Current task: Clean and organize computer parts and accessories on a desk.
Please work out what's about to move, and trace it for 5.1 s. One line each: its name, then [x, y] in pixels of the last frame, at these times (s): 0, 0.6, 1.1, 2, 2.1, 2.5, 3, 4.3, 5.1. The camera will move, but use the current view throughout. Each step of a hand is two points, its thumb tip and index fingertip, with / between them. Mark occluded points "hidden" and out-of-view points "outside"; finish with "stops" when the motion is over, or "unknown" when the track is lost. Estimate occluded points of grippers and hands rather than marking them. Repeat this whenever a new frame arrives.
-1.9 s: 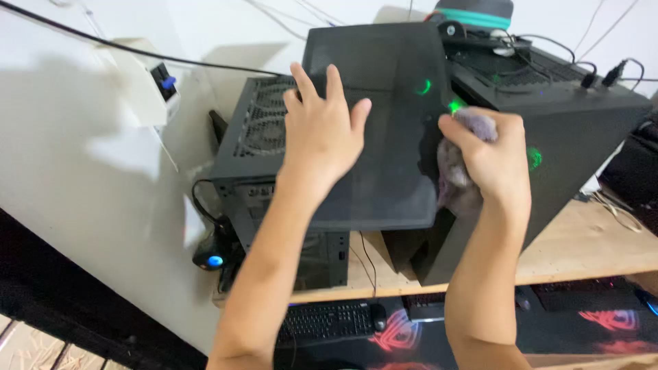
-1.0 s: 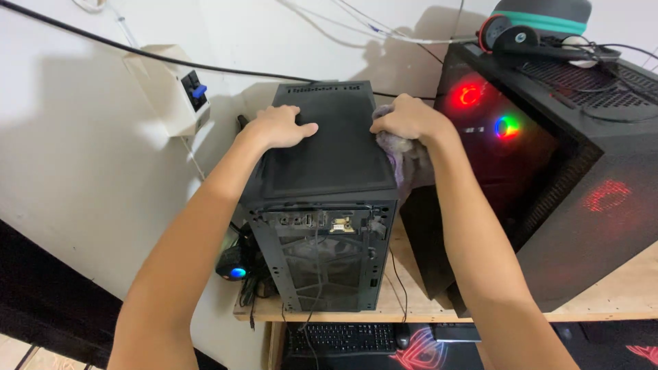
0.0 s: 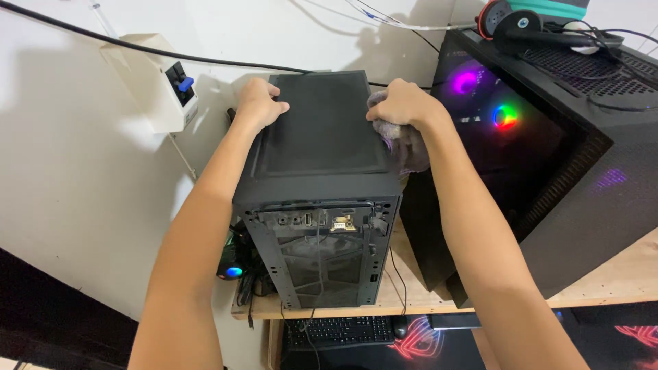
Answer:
black mesh dust filter: [319, 123] [362, 132] [381, 143] [381, 143] [381, 143] [381, 143] [381, 143] [381, 143] hidden
black mesh dust filter: [427, 242] [427, 242] [427, 242] [427, 242] [427, 242] [427, 242] [445, 255] outside outside
purple-gray cleaning cloth: [399, 139] [455, 182] [483, 237] [535, 274] [535, 281] [533, 317] [542, 339] outside outside
left hand: [285, 107]/[275, 92] [340, 143]/[334, 122] [335, 138]/[331, 112] [500, 221]/[488, 187] [484, 230]/[471, 201] [473, 279]/[459, 245] [499, 325]/[475, 265] outside outside
right hand: [370, 117]/[390, 107] [442, 157]/[437, 135] [473, 207]/[473, 169] [536, 260]/[548, 231] [535, 274]/[545, 243] [522, 314]/[541, 286] [530, 334]/[546, 309] outside outside

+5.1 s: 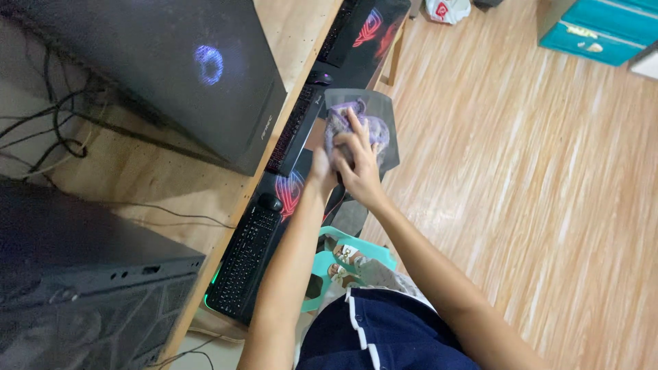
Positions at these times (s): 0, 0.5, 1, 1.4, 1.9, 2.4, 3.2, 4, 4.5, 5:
black mesh dust filter: [365, 128] [349, 123] [377, 118] [376, 112] [362, 112] [346, 97] [363, 113] [363, 122] [370, 109] [368, 103]
purple-gray cleaning cloth: [357, 128] [357, 126] [357, 115] [353, 109] [352, 115] [354, 113] [390, 128] [362, 81] [354, 99] [354, 126]
left hand: [327, 130]/[349, 122] [325, 126]/[356, 123] [320, 120]/[347, 111] [313, 120]/[345, 107] [323, 121]/[345, 112] [309, 113]/[335, 102] [308, 100]/[335, 86] [334, 118]/[356, 128] [310, 106]/[347, 100] [325, 106]/[343, 108]
right hand: [340, 155]/[336, 140] [356, 143]/[352, 130] [337, 134]/[329, 107] [338, 126]/[330, 98] [347, 143]/[341, 118] [348, 126]/[342, 105] [368, 108]/[371, 88] [368, 79]/[369, 64] [342, 107]/[337, 83] [346, 142]/[337, 123]

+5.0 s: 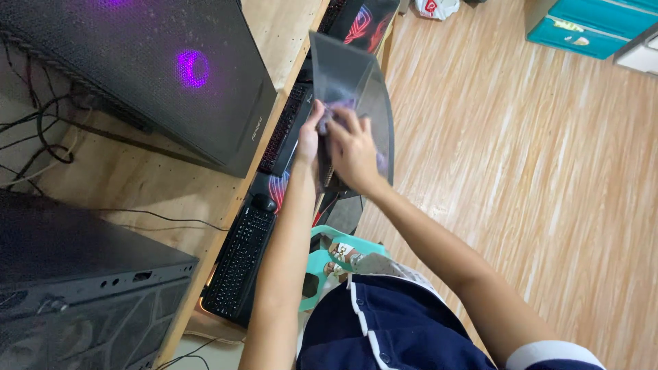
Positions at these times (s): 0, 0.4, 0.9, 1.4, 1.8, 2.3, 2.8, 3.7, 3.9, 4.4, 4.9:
black mesh dust filter: [354, 108] [349, 100] [341, 107] [350, 97] [332, 98] [336, 99] [326, 97] [346, 95] [342, 99] [364, 127] [366, 127]
purple-gray cleaning cloth: [344, 123] [350, 117] [385, 125] [384, 116] [402, 122] [339, 109] [329, 115] [388, 102] [376, 93] [349, 85] [345, 87]
left hand: [314, 101]/[333, 104] [317, 98]/[340, 92] [307, 95]/[348, 100] [276, 118]/[322, 93] [310, 105]/[327, 97] [304, 97]/[331, 90] [289, 99]/[316, 93] [292, 104]/[321, 75] [311, 94]/[349, 91] [318, 93]/[355, 94] [314, 102]/[347, 92]
right hand: [337, 139]/[327, 121] [341, 132]/[334, 112] [375, 87]/[375, 89] [391, 89]/[380, 86] [411, 93]/[419, 89] [332, 128]/[327, 106] [325, 139]/[315, 117] [374, 74]/[385, 72] [367, 75]/[384, 60] [338, 98]/[329, 84] [332, 98]/[322, 81]

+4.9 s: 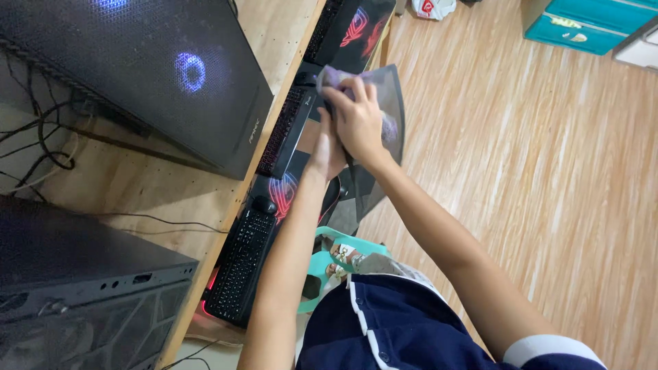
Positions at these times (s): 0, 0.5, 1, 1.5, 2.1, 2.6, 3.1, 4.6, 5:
black mesh dust filter: [368, 134] [374, 124] [364, 129] [362, 129] [362, 115] [364, 117] [354, 112] [326, 113] [340, 117]
purple-gray cleaning cloth: [347, 95] [362, 93] [359, 95] [402, 99] [352, 123] [351, 131] [360, 95] [370, 114] [366, 109]
left hand: [317, 109]/[349, 99] [315, 103]/[351, 94] [338, 97]/[356, 91] [344, 139]/[349, 94] [309, 105]/[350, 111] [308, 102]/[341, 98] [324, 100]/[338, 86] [299, 113]/[325, 99] [317, 107]/[346, 108]
right hand: [335, 105]/[325, 89] [346, 97]/[340, 81] [361, 99]/[355, 58] [401, 69]/[407, 61] [328, 128]/[331, 124] [327, 131]/[330, 125] [357, 84]/[362, 81] [365, 97]/[380, 91] [372, 82]/[368, 74]

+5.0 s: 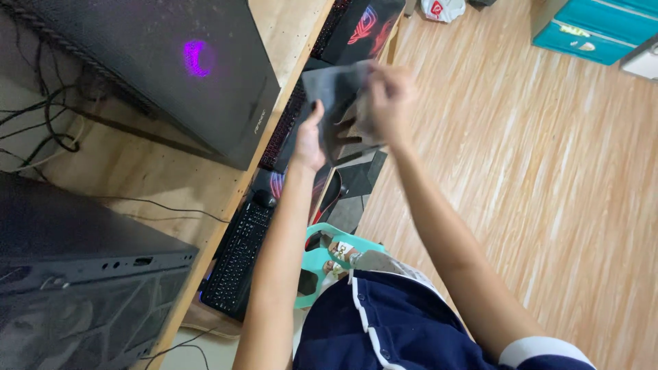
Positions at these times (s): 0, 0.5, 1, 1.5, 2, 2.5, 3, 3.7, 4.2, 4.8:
black mesh dust filter: [341, 111] [350, 112] [333, 99] [343, 120] [354, 105] [359, 105] [348, 132] [351, 123] [341, 132] [342, 112]
purple-gray cleaning cloth: [368, 103] [350, 91] [348, 116] [378, 112] [388, 113] [387, 125] [353, 104] [337, 118] [333, 116] [331, 123]
left hand: [318, 100]/[347, 101] [299, 89]/[341, 80] [313, 88]/[330, 83] [304, 94]/[335, 95] [319, 146]/[322, 108] [331, 143]/[329, 112] [323, 108]/[347, 95] [303, 111]/[333, 96] [299, 109]/[332, 92] [282, 98]/[314, 80]
right hand: [375, 75]/[371, 67] [335, 98]/[324, 69] [348, 129]/[340, 127] [353, 97]/[358, 77] [387, 70]/[389, 87] [397, 91]/[392, 96] [362, 92]/[363, 87] [337, 130]/[336, 117] [350, 98]/[349, 87] [326, 149]/[307, 140]

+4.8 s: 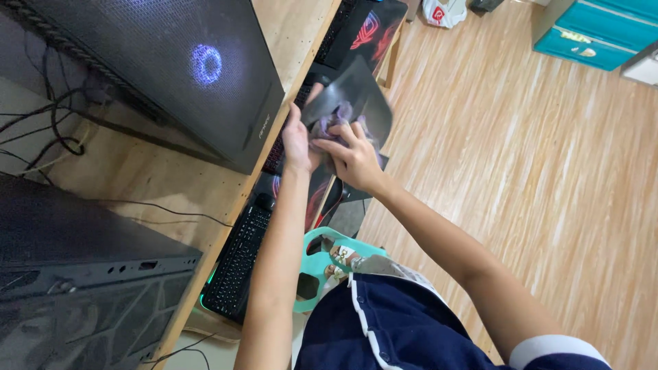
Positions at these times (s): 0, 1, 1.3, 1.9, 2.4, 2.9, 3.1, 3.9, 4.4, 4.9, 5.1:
black mesh dust filter: [347, 115] [359, 117] [344, 141] [354, 155] [358, 138] [341, 150] [345, 152] [351, 126] [367, 130] [368, 128] [360, 125]
purple-gray cleaning cloth: [337, 125] [347, 114] [383, 97] [373, 119] [353, 123] [393, 98] [399, 118] [396, 97] [328, 103] [325, 110] [335, 106]
left hand: [289, 101]/[320, 84] [301, 101]/[335, 86] [291, 91]/[337, 86] [353, 143]/[353, 111] [343, 150]/[348, 115] [318, 161]/[333, 119] [313, 156]/[328, 116] [324, 120]/[347, 111] [294, 121]/[330, 106] [297, 117]/[331, 103] [307, 115]/[340, 100]
right hand: [332, 152]/[313, 142] [339, 135]/[329, 117] [380, 89]/[368, 58] [371, 117]/[356, 109] [350, 123]/[344, 106] [384, 67]/[384, 72] [383, 110]/[387, 107] [411, 58]/[408, 52] [323, 128]/[317, 110] [329, 133]/[315, 121] [343, 107]/[331, 80]

